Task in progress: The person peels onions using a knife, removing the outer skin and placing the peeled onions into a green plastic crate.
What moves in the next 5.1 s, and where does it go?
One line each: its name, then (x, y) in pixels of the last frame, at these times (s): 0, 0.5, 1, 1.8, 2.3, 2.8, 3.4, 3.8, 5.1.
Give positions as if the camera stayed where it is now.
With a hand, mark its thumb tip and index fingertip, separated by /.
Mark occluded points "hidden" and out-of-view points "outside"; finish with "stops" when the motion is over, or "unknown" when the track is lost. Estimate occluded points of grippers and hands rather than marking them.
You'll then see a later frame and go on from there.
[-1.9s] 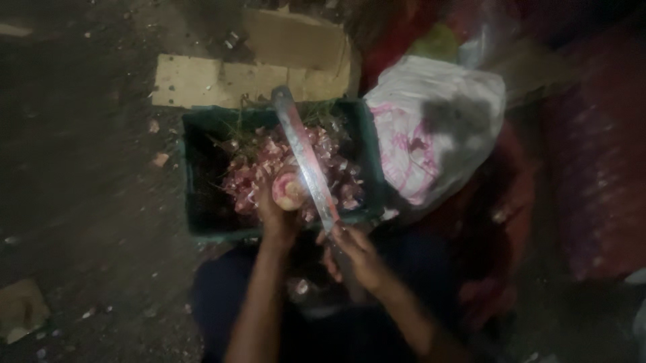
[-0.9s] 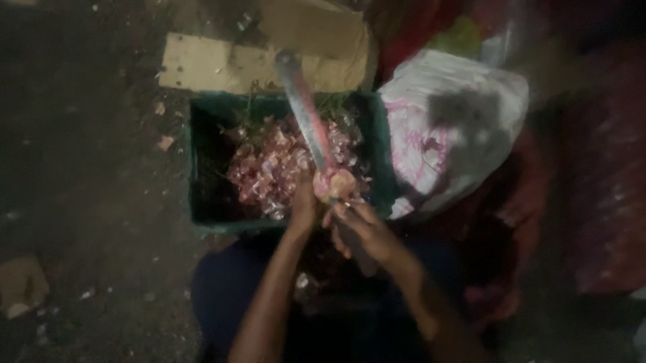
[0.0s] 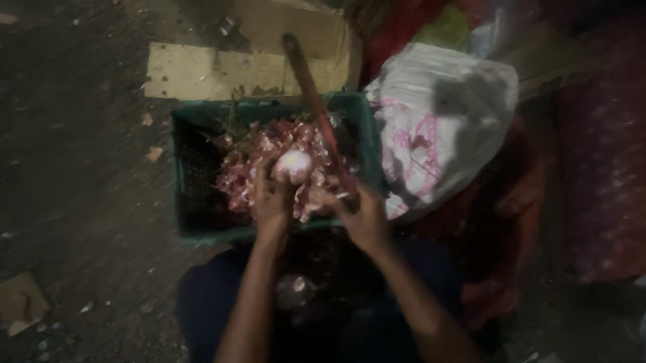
long knife with red-marked blade: (323, 123) (294, 157) (335, 113) (342, 112) (381, 113) (361, 108) (405, 108) (308, 131) (359, 111)
red onion: (294, 166) (287, 161) (298, 166) (313, 175) (324, 184) (325, 184) (314, 180) (315, 187) (316, 191)
left hand: (281, 168)/(280, 151) (289, 173)/(270, 147) (298, 180)/(281, 150) (313, 190)/(298, 158) (326, 200)/(316, 167) (326, 201)/(316, 171) (319, 192)/(311, 161) (319, 195)/(316, 172) (335, 205)/(323, 166)
right hand: (330, 197)/(336, 182) (327, 210)/(336, 192) (341, 187)/(341, 178) (338, 186)/(339, 174) (342, 193)/(343, 178) (340, 188)/(342, 174) (353, 176)/(347, 177) (333, 198)/(336, 176) (341, 186)/(337, 184)

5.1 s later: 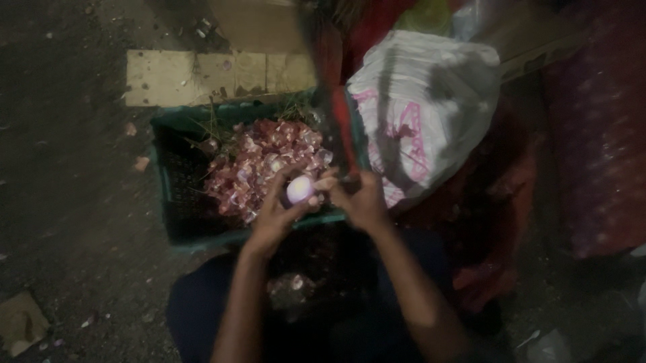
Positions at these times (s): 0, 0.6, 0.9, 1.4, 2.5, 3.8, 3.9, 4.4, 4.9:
long knife with red-marked blade: (338, 106) (262, 172) (259, 168) (247, 170) (265, 176) (254, 175) (253, 174) (302, 119) (318, 113)
red onion: (301, 190) (281, 175) (282, 175) (277, 175) (282, 177) (276, 178) (275, 176) (290, 179) (297, 186)
left hand: (319, 203)/(307, 164) (271, 186)/(275, 164) (272, 187)/(280, 166) (272, 188)/(270, 168) (287, 191)/(273, 167) (294, 192)/(264, 154) (291, 192)/(260, 154) (301, 195)/(280, 159) (300, 192)/(295, 169)
right hand: (326, 183)/(322, 181) (303, 207)/(304, 189) (301, 197)/(306, 180) (300, 205)/(306, 186) (303, 203)/(309, 189) (308, 205)/(310, 185) (308, 203)/(311, 182) (310, 200)/(317, 172) (319, 197)/(324, 191)

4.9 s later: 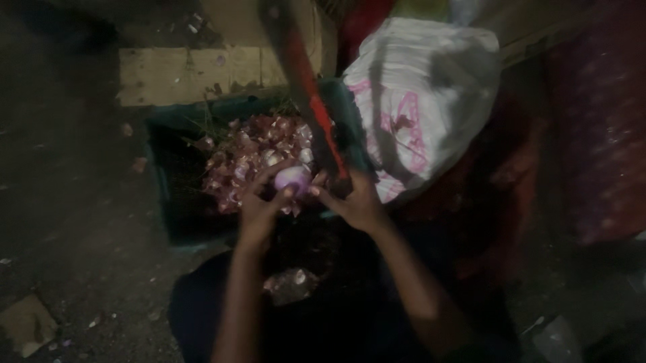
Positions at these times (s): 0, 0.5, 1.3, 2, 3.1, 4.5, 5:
long knife with red-marked blade: (311, 106) (260, 164) (269, 117) (295, 112) (292, 117) (292, 132) (273, 138)
red onion: (293, 182) (273, 170) (279, 179) (292, 185) (278, 174) (273, 169) (279, 173)
left hand: (296, 188)/(290, 165) (260, 176)/(274, 158) (266, 179)/(279, 164) (289, 183)/(296, 173) (259, 173)/(274, 165) (253, 170)/(261, 158) (265, 174)/(270, 168)
right hand: (316, 192)/(321, 185) (298, 202)/(304, 185) (311, 183)/(315, 168) (318, 180)/(324, 173) (320, 177)/(323, 171) (312, 186)/(321, 172) (317, 175)/(325, 171)

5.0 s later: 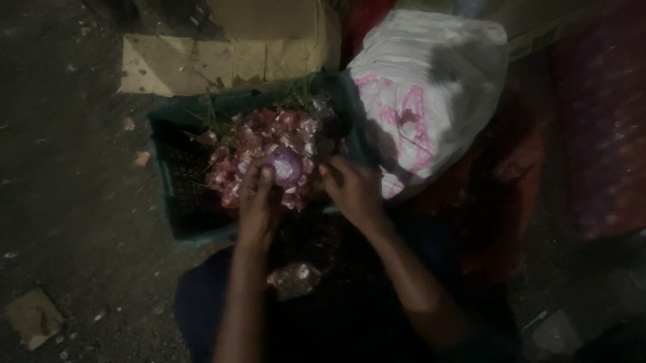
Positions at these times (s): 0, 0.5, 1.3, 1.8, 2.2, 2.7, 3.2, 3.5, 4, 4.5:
long knife with red-marked blade: (278, 131) (268, 161) (307, 103) (372, 27) outside hidden hidden hidden hidden (450, 142)
red onion: (284, 166) (290, 168) (301, 174) hidden hidden hidden hidden hidden hidden hidden
red onion: hidden hidden hidden hidden hidden hidden hidden hidden (521, 202) (375, 212)
left hand: (269, 168)/(274, 162) (291, 178)/(274, 157) (298, 179)/(279, 152) (282, 169)/(280, 159) (314, 172)/(313, 158) (444, 152)/(454, 147) (486, 194)/(486, 190) (508, 206)/(512, 206) (509, 194)/(503, 186) (361, 212)/(377, 204)
right hand: (322, 169)/(330, 165) (319, 185)/(325, 176) (311, 187)/(314, 162) (348, 142)/(349, 138) (398, 73)/(411, 64) (468, 202)/(475, 202) (479, 221)/(484, 224) (482, 225)/(485, 227) (500, 232)/(497, 231) (441, 207)/(446, 196)

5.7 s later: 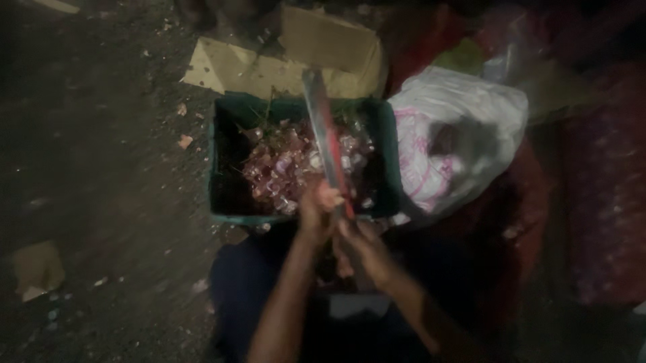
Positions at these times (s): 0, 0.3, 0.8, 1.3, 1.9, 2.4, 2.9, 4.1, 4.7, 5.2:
long knife with red-marked blade: (333, 171) (319, 179) (386, 89) (362, 88) (332, 138) (324, 148) (320, 146) (444, 99) (347, 118) (346, 99)
red onion: (327, 197) (310, 176) (348, 151) (326, 142) (308, 153) (304, 159) (314, 171) (341, 154) (319, 142) (315, 138)
left hand: (312, 176)/(337, 180) (316, 165)/(316, 156) (349, 142)/(350, 133) (312, 127)/(317, 124) (278, 131)/(311, 134) (292, 139)/(316, 143) (294, 150)/(318, 154) (342, 142)/(343, 135) (294, 131)/(306, 128) (290, 129)/(305, 130)
right hand: (344, 225)/(332, 235) (328, 222)/(316, 236) (362, 158)/(364, 154) (357, 166)/(366, 150) (351, 185)/(336, 195) (335, 199)/(326, 212) (338, 192)/(327, 206) (361, 174)/(370, 165) (332, 192)/(343, 179) (349, 176)/(359, 162)

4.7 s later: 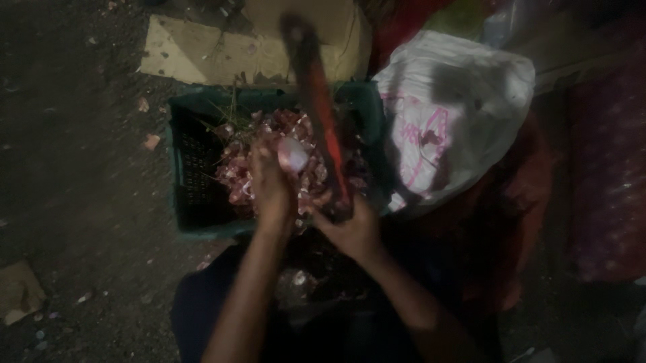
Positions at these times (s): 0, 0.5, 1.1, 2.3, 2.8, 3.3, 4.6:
long knife with red-marked blade: (323, 126) (321, 104) (400, 108) (354, 94) (382, 90) (388, 77) (398, 90)
red onion: (292, 155) (287, 151) (351, 155) (313, 157) (324, 165) (316, 163) (308, 170)
left hand: (260, 148)/(276, 138) (254, 146)/(276, 140) (302, 155)/(283, 138) (308, 164)/(312, 143) (324, 177)/(320, 143) (320, 179)/(311, 134) (315, 185)/(318, 150)
right hand: (309, 212)/(321, 198) (328, 193)/(339, 176) (359, 169)/(357, 153) (350, 167)/(352, 159) (347, 171)/(348, 161) (344, 164)/(343, 158) (356, 162)/(357, 165)

